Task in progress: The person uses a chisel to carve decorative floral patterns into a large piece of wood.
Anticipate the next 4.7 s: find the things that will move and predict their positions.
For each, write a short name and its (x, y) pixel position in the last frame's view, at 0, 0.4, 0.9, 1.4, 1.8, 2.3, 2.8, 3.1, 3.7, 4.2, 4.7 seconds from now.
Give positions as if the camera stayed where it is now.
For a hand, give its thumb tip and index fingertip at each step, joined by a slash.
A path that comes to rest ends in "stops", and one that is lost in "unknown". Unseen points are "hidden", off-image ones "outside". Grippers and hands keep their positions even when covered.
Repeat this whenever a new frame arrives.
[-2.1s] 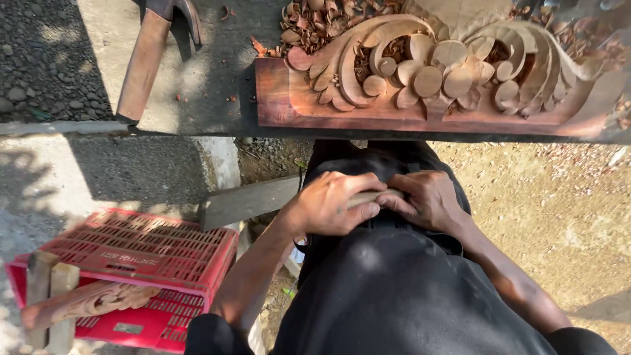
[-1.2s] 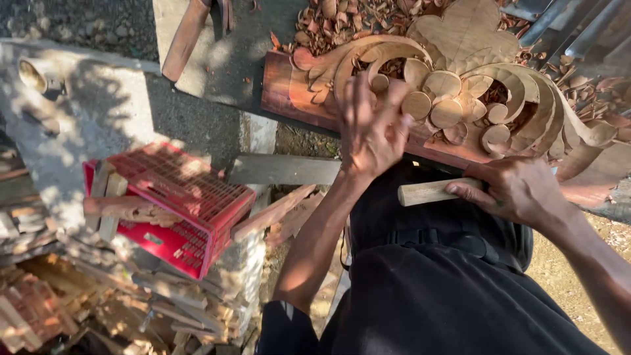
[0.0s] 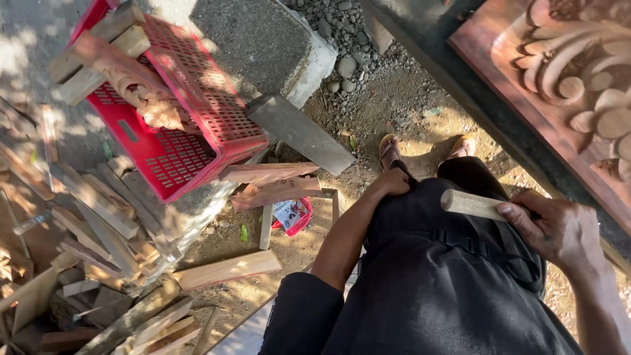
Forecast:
wooden-handled flat chisel: (498, 210) (500, 183) (461, 188) (464, 191) (457, 164) (455, 127) (453, 131) (454, 134) (456, 143) (447, 137) (450, 135)
left hand: (408, 189)/(409, 186) (392, 179)/(379, 190) (385, 217)/(375, 224) (381, 189)/(371, 190) (408, 129)/(420, 136) (432, 139)/(444, 122) (426, 147)/(430, 139) (427, 148)/(427, 140) (381, 152)/(386, 154) (421, 152)/(430, 134) (424, 142)/(439, 129)
right hand: (502, 210)/(511, 203) (506, 182)/(515, 176) (458, 203)/(461, 179) (450, 201)/(459, 177) (445, 186)/(464, 156) (437, 153)/(457, 105) (436, 127)/(446, 119) (442, 121)/(452, 122) (453, 120)/(459, 127) (438, 153)/(456, 135) (438, 157)/(453, 129)

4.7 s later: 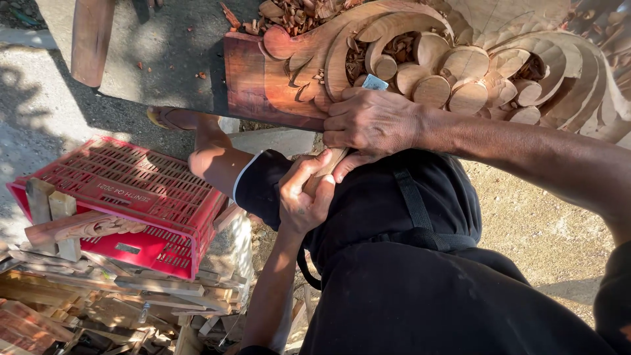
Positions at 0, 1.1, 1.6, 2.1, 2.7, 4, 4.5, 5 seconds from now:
wooden-handled flat chisel: (340, 151) (347, 161) (346, 163) (346, 160) (346, 157) (347, 154) (349, 152) (351, 159)
left hand: (324, 176)/(326, 155) (310, 211)/(310, 205) (295, 237)/(304, 237) (312, 208)/(311, 212) (301, 223)/(306, 229) (338, 174)/(337, 156) (344, 173)/(341, 164) (328, 214)/(322, 218)
right hand: (344, 181)/(339, 142) (336, 165)/(357, 144) (331, 156)/(352, 144) (334, 152)/(350, 140) (339, 154)/(354, 140) (326, 167)/(347, 140) (328, 148)/(351, 138) (331, 144)/(350, 135)

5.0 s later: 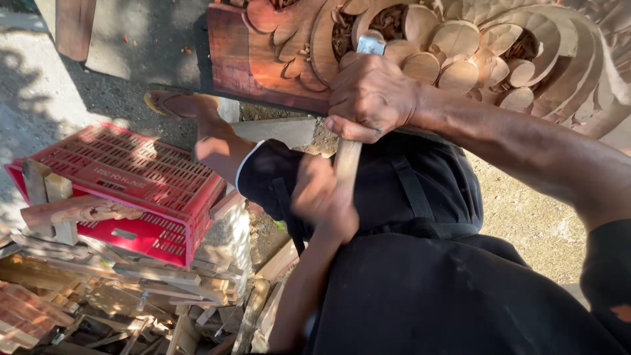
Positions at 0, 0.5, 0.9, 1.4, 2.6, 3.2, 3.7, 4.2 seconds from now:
wooden-handled flat chisel: (352, 138) (348, 141) (346, 130) (348, 131) (348, 140) (349, 130) (353, 125) (351, 123)
left hand: (327, 194)/(322, 198) (346, 171)/(342, 148) (342, 159)/(340, 136) (343, 152)/(346, 143) (342, 179)/(333, 189) (338, 164)/(332, 162) (348, 147)/(347, 136) (337, 156)/(329, 174)
right hand: (332, 123)/(352, 115) (331, 158)/(357, 131) (344, 156)/(346, 118) (331, 137)/(349, 119) (332, 118)/(356, 112) (334, 116)/(358, 109) (336, 122)/(359, 111) (334, 112)/(358, 107)

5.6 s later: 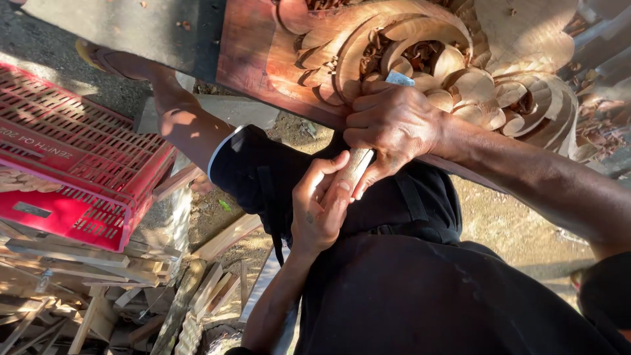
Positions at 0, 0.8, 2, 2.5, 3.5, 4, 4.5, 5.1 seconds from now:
wooden-handled flat chisel: (363, 154) (364, 140) (360, 154) (360, 163) (371, 167) (366, 164) (374, 171) (368, 173)
left hand: (346, 182)/(347, 159) (317, 193)/(302, 200) (344, 184)/(345, 169) (352, 189)/(351, 165) (349, 236)/(330, 236) (359, 198)/(353, 168) (369, 205)/(362, 172) (348, 232)/(324, 235)
right hand: (359, 197)/(369, 142) (355, 183)/(371, 125) (349, 181)/(368, 146) (346, 147)/(368, 143) (351, 147)/(376, 146) (348, 157)/(371, 150) (354, 151)/(383, 148) (355, 149)/(376, 144)

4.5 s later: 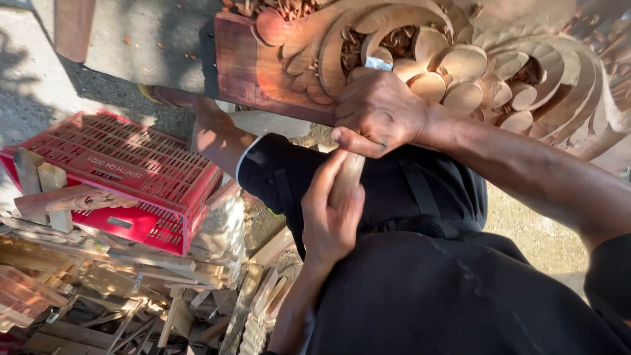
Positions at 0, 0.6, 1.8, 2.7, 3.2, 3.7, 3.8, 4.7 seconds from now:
wooden-handled flat chisel: (356, 150) (351, 153) (357, 153) (357, 145) (360, 158) (367, 154) (367, 153) (362, 173)
left hand: (353, 181)/(345, 153) (336, 207)/(319, 216) (358, 176)/(347, 160) (359, 232)/(343, 232) (363, 192)/(343, 168) (375, 183)/(364, 166) (375, 182)/(364, 167) (361, 210)/(339, 192)
right hand: (334, 134)/(363, 129) (337, 133)/(358, 127) (335, 146)/(358, 136) (333, 137)/(361, 126) (339, 155)/(366, 141) (342, 148)/(365, 136) (341, 146)/(368, 135) (343, 169)/(373, 153)

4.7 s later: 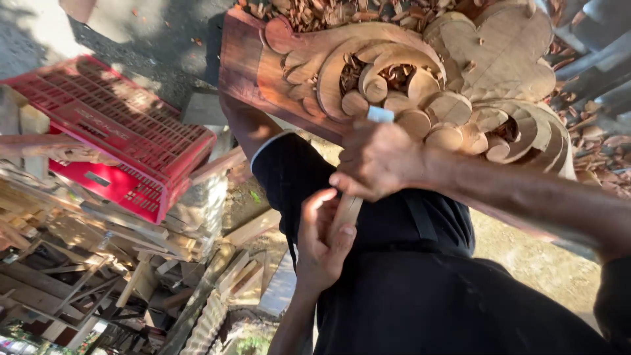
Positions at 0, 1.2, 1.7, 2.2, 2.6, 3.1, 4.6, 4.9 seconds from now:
wooden-handled flat chisel: (355, 187) (260, 115) (323, 58) (345, 33) (360, 19) (361, 20) (400, 8) (404, 12)
left hand: (346, 222)/(330, 200) (219, 119)/(256, 95) (304, 44)/(324, 36) (329, 8)/(344, 15) outside outside outside outside
right hand: (338, 180)/(370, 171) (444, 202)/(479, 210) (298, 77)/(334, 46) (309, 46)/(355, 41) (321, 22)/(368, 30) (325, 29)/(366, 30) (346, 21)/(384, 26) (349, 23)/(383, 29)

